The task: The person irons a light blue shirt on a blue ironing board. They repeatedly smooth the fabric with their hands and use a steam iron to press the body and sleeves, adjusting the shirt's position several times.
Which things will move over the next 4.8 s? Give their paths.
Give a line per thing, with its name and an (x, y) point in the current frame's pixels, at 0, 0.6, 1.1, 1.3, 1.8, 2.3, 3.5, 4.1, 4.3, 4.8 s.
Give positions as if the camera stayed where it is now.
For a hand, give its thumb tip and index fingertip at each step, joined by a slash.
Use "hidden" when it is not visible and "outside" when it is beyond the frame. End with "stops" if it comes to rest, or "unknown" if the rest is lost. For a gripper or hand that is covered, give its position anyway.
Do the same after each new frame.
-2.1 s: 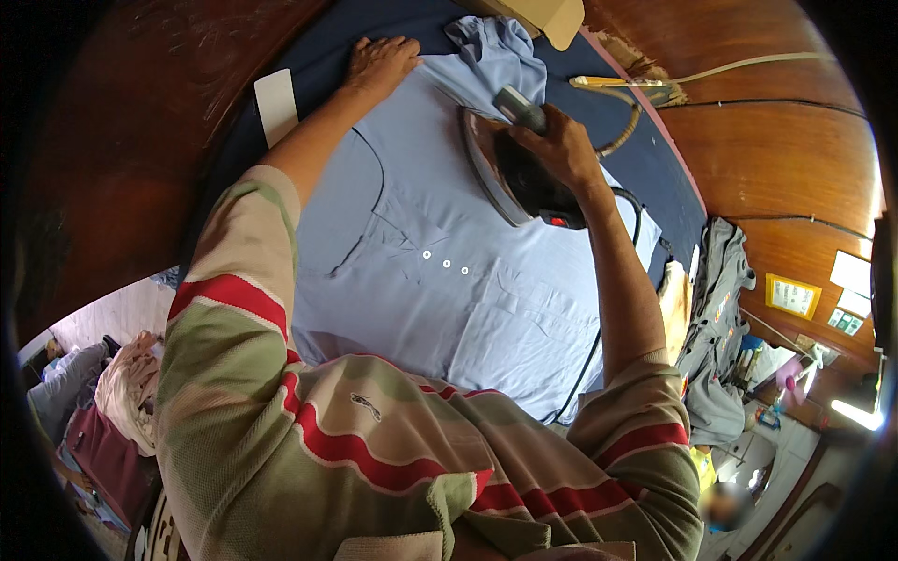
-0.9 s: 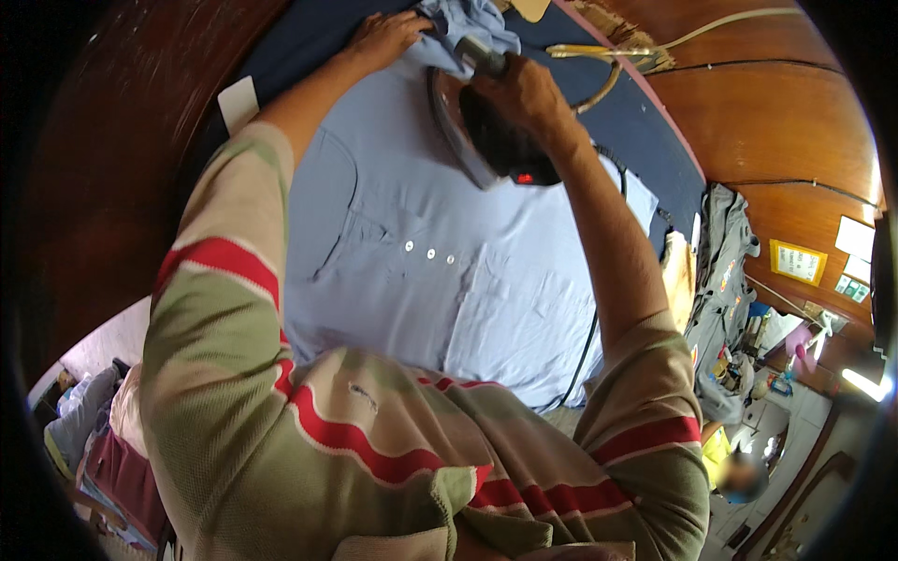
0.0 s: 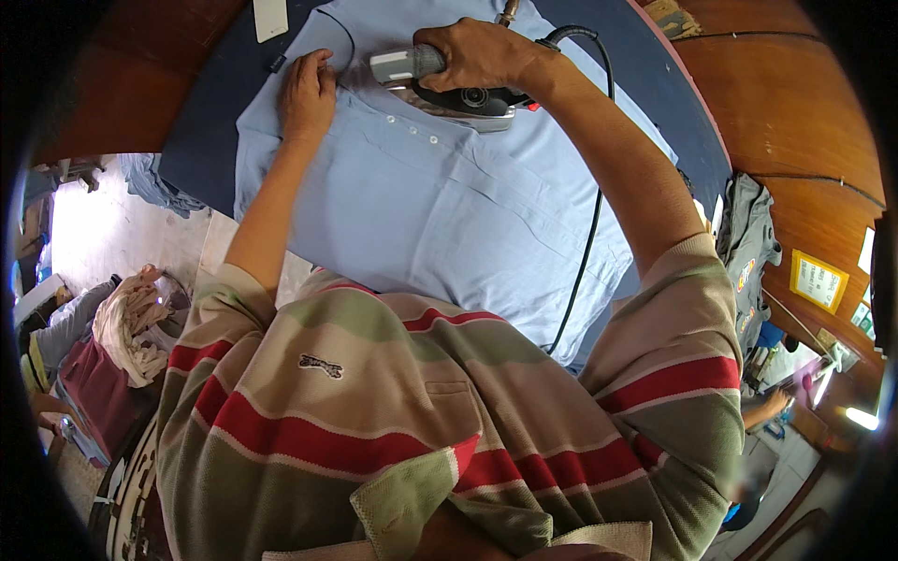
steam iron: (452, 91) (626, 223) (627, 183) (593, 99) (552, 78) (423, 54) (503, 267) (550, 271) (612, 319) (684, 304)
left hand: (336, 68)/(331, 55) (346, 51)/(331, 31) (361, 69)/(344, 38) (368, 68)/(348, 39) (326, 67)/(317, 39) (255, 122)/(246, 122) (330, 93)/(331, 70) (323, 104)/(335, 72) (324, 104)/(333, 72) outside
right hand: (429, 78)/(427, 52) (625, 208)/(629, 183) (620, 154)/(626, 133) (580, 60)/(589, 49) (555, 56)/(560, 39) (421, 28)/(446, 8) (503, 249)/(525, 225) (553, 268)/(565, 243) (623, 312)/(637, 290) (699, 291)/(713, 287)

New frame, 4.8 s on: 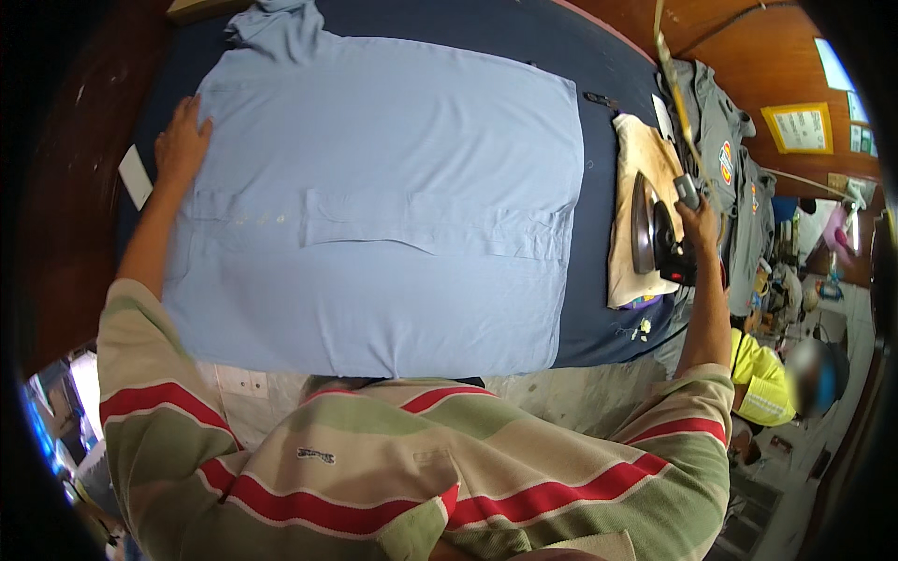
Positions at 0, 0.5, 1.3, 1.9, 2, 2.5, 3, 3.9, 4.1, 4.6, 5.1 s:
light blue shirt: (379, 217) (389, 221) (362, 196) (368, 187) (375, 183) (373, 188) (368, 184) (384, 211) stops
left hand: (204, 122)/(193, 100) (209, 96)/(191, 82) (212, 16)/(210, 5) (187, 243)/(162, 233) (180, 236)/(162, 233) (171, 228)/(155, 218) (217, 201)/(205, 175) (261, 231)/(237, 200) (266, 231)/(239, 202) (356, 309)/(329, 273) (362, 300)/(330, 271)
right hand: (676, 205)/(690, 192) (596, 97)/(587, 83) (586, 41)/(607, 35) (531, 271)/(551, 240) (533, 278)/(553, 249) (535, 174)/(557, 155) (538, 160)/(558, 129) (517, 250)/(536, 216) unknown

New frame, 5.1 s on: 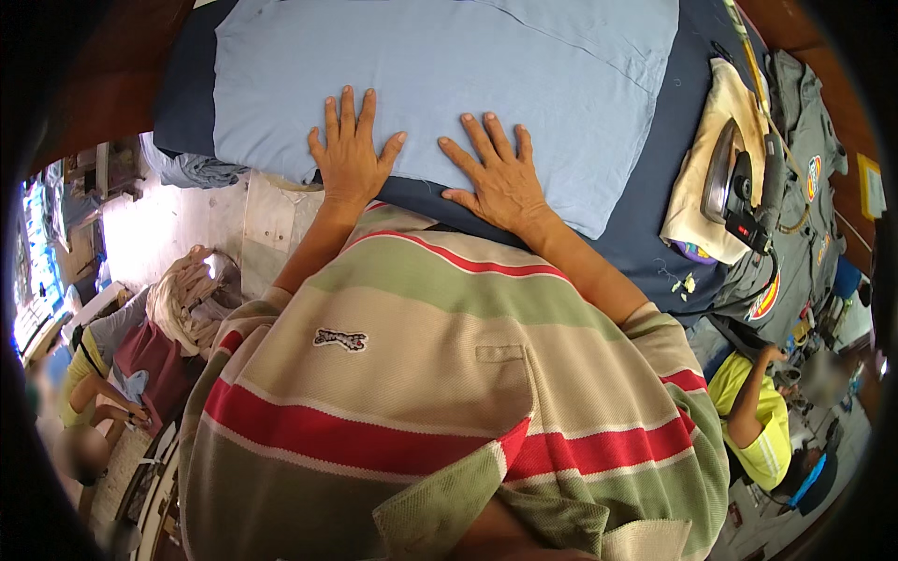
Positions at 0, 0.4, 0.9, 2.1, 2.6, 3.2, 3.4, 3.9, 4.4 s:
steam iron: (741, 182) (741, 182) (741, 182) (741, 181) (528, 85) (407, 167) (409, 174) (373, 179) (356, 175)
light blue shirt: (456, 70) (458, 70) (457, 70) (447, 55) (412, 44) (416, 38) stops
left hand: (396, 130)/(373, 90) (327, 173)/(332, 150) (317, 154)/(322, 145) (318, 165)/(321, 151) (364, 165)/(365, 151) (323, 163)/(321, 154) (318, 164)/(317, 159) (310, 173)/(307, 162) (304, 173)/(300, 166)
right hand: (451, 183)/(455, 132) (455, 197)/(447, 155) (456, 195)/(436, 166) (761, 157)/(767, 165) (530, 51)/(534, 9) (414, 153)/(395, 120) (419, 168)/(401, 134) (376, 173)/(361, 141) (359, 165)/(347, 137)

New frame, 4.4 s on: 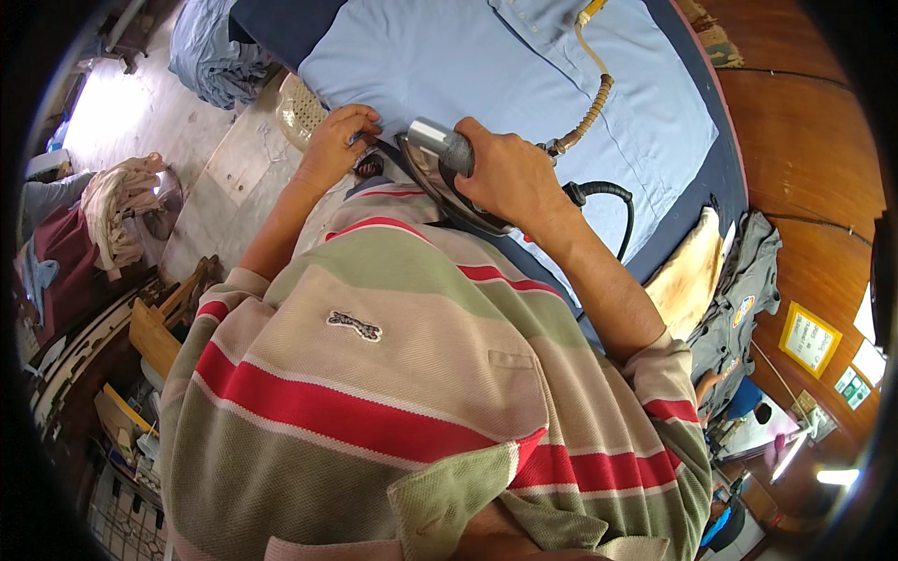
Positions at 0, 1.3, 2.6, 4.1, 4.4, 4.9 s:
steam iron: (455, 177) (597, 198) (646, 265) (503, 14) outside outside
light blue shirt: (526, 87) (525, 113) (525, 113) (529, 100) (509, 78) (469, 43)
left hand: (367, 141)/(370, 132) (507, 251)/(537, 232) (446, 133)/(460, 97) outside outside (362, 11)/(350, 11)
right hand: (467, 172)/(466, 141) (596, 171)/(606, 142) (659, 252)/(670, 247) (507, 8)/outside outside outside

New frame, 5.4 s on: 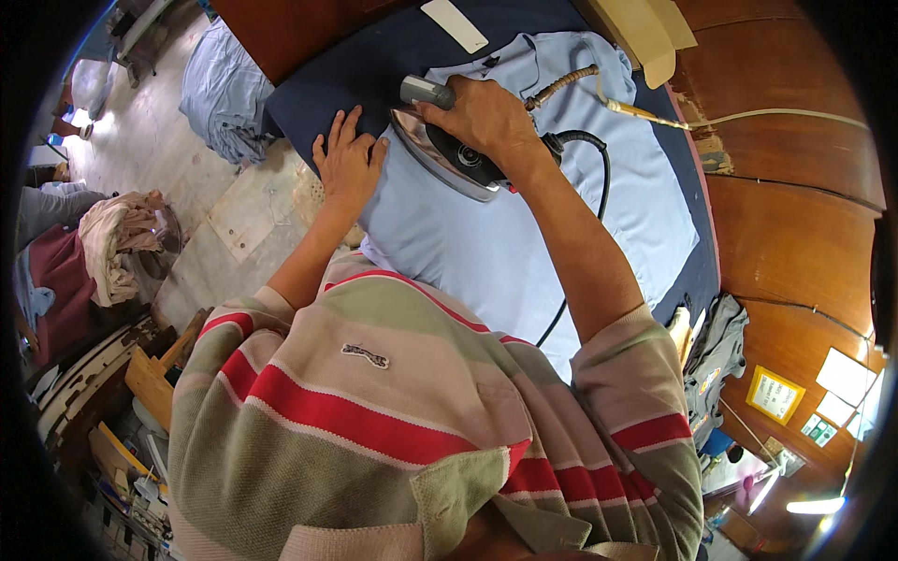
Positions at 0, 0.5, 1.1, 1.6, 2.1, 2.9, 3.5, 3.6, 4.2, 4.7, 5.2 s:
steam iron: (449, 143) (437, 134) (477, 219) (505, 166) (495, 152) (478, 137) (469, 134) (468, 134) (455, 116) (439, 143) (469, 183)
light blue shirt: (512, 217) (512, 217) (512, 217) (512, 217) (524, 217) (515, 211) (515, 211) (515, 211) (515, 211) (515, 211) (548, 198)
left hand: (384, 142)/(373, 146) (375, 151)/(368, 154) (371, 150)/(367, 154) (377, 147)/(371, 142) (431, 79)/(419, 77) (403, 110)/(393, 109) (389, 137)/(382, 139) (389, 138)/(382, 140) (384, 149)/(373, 152) (376, 149)/(372, 150) (411, 108)/(418, 85)
right hand: (423, 101)/(457, 93) (405, 97)/(440, 87) (469, 192)/(499, 183) (510, 128)/(530, 121) (498, 124)/(518, 111) (481, 108)/(499, 95) (472, 109)/(491, 92) (472, 110)/(491, 92) (449, 82)/(472, 67) (436, 118)/(451, 98) (469, 156)/(494, 139)

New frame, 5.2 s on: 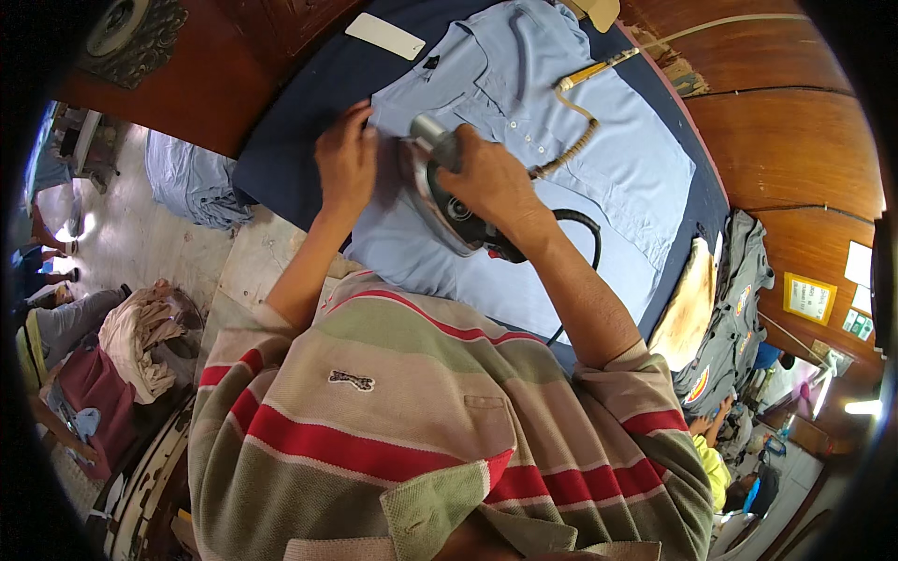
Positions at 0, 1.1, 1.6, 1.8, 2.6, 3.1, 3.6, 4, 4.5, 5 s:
steam iron: (452, 194) (432, 135) (435, 123) (439, 135) (440, 150) (459, 191) (472, 227) (551, 224) (542, 205) (483, 157)
light blue shirt: (533, 182) (504, 205) (504, 205) (504, 205) (509, 220) (537, 178) (542, 207) (569, 208) stops
left hand: (371, 136)/(370, 111) (360, 111)/(355, 86) (364, 99)/(362, 96) (362, 98)/(362, 94) (375, 96)/(367, 91) (371, 95)/(359, 94) (360, 86)/(350, 84) (433, 113)/(434, 99) (447, 125)/(452, 95) (426, 109)/(432, 84)
right hand: (444, 168)/(463, 141) (408, 95)/(437, 76) (406, 75)/(435, 69) (415, 88)/(431, 85) (419, 110)/(455, 106) (450, 171)/(471, 150) (464, 201)/(474, 179) (544, 190)/(564, 178) (534, 168)/(554, 156) (472, 114)/(492, 96)

